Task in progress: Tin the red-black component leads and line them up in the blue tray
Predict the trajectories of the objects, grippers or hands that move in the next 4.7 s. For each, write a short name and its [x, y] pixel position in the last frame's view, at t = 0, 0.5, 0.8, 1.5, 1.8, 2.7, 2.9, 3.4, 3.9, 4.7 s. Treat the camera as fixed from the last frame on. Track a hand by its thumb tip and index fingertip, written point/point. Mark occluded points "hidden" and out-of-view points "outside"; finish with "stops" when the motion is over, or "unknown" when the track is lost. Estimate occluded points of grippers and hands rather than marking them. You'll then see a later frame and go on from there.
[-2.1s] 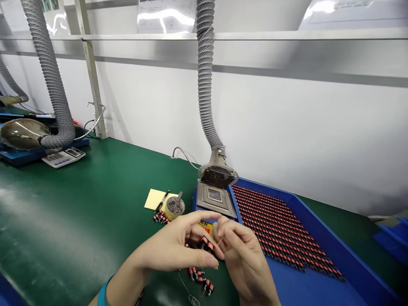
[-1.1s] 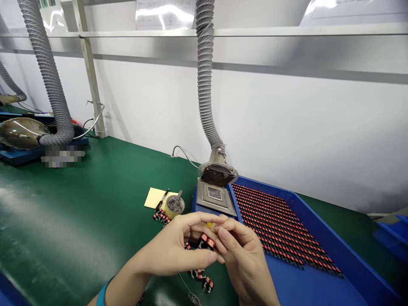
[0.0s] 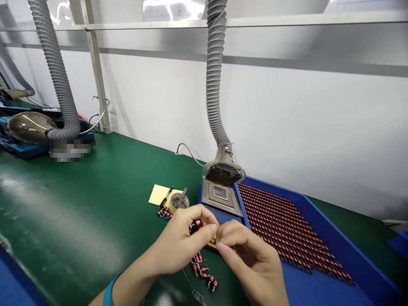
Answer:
red-black component with wire leads: [195, 227] [198, 233] [201, 237] [201, 238] [201, 239] [201, 240] [201, 240] [199, 233] [208, 220] [199, 227]
left hand: [218, 224]/[217, 234] [218, 234]/[222, 242] [218, 233]/[222, 241] [220, 237]/[221, 245] [218, 233]/[224, 243] [220, 238]/[222, 249] [220, 237]/[224, 248] [220, 234]/[222, 239] [220, 224]/[224, 212] [208, 215]/[207, 217]
right hand: [220, 241]/[221, 249] [228, 231]/[224, 246] [230, 238]/[225, 235] [229, 232]/[226, 251] [232, 237]/[227, 235] [232, 229]/[230, 257] [229, 242]/[227, 239] [253, 231]/[248, 240] [215, 223]/[212, 213] [204, 225]/[201, 220]

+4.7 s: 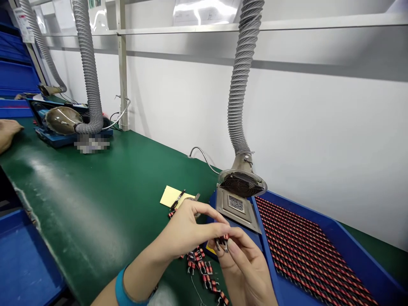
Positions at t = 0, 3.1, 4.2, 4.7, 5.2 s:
red-black component with wire leads: [222, 240] outside hidden hidden hidden
right hand: [228, 238]/[224, 232] outside [310, 260]/[303, 255] [253, 221]/[251, 244] [290, 239]/[277, 276]

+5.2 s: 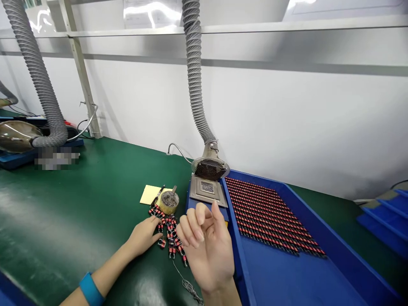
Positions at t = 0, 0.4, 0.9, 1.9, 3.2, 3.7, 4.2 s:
red-black component with wire leads: hidden hidden hidden hidden [177, 206] [185, 201] [189, 219]
right hand: [216, 199]/[205, 227] [219, 201]/[207, 232] [223, 207]/[215, 238] [218, 205]/[212, 239] [181, 202]/[183, 200] [193, 201]/[193, 198] [202, 203]/[200, 215]

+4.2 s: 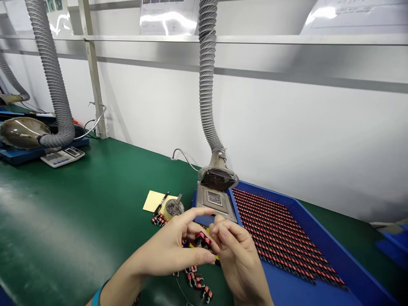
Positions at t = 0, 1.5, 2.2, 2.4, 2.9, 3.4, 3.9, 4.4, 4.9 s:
red-black component with wire leads: [204, 241] [184, 227] [186, 229] [196, 235] hidden hidden hidden hidden hidden
left hand: [215, 261]/[215, 212] [203, 225]/[204, 235] [203, 228]/[205, 238] [205, 234]/[207, 243] stops
right hand: [220, 224]/[217, 237] [206, 226]/[205, 229] [210, 237]/[205, 227] [212, 231]/[208, 243] [212, 232]/[209, 252] [213, 233]/[211, 252] [212, 236]/[208, 246] [213, 235]/[208, 241] [213, 236]/[207, 241]

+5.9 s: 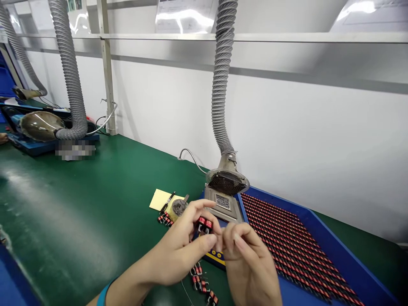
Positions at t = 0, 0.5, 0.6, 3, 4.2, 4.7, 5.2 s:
red-black component with wire leads: [205, 224] [202, 230] [196, 230] [242, 184] outside [344, 305] hidden
left hand: [218, 236]/[218, 207] [208, 216]/[206, 220] [203, 208]/[201, 216] unknown
right hand: [234, 233]/[233, 240] [203, 228]/[203, 223] [201, 230]/[201, 225] [240, 184]/[242, 183] [340, 294]/[338, 296] [339, 294]/[337, 295] [321, 265]/[318, 263]

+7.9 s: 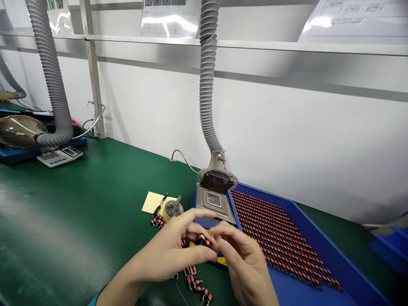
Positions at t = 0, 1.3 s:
red-black component with wire leads: [205, 241] [193, 235]
left hand: [218, 255]/[219, 217] [212, 235]/[213, 246]
right hand: [220, 239]/[212, 235] [211, 235]/[213, 241]

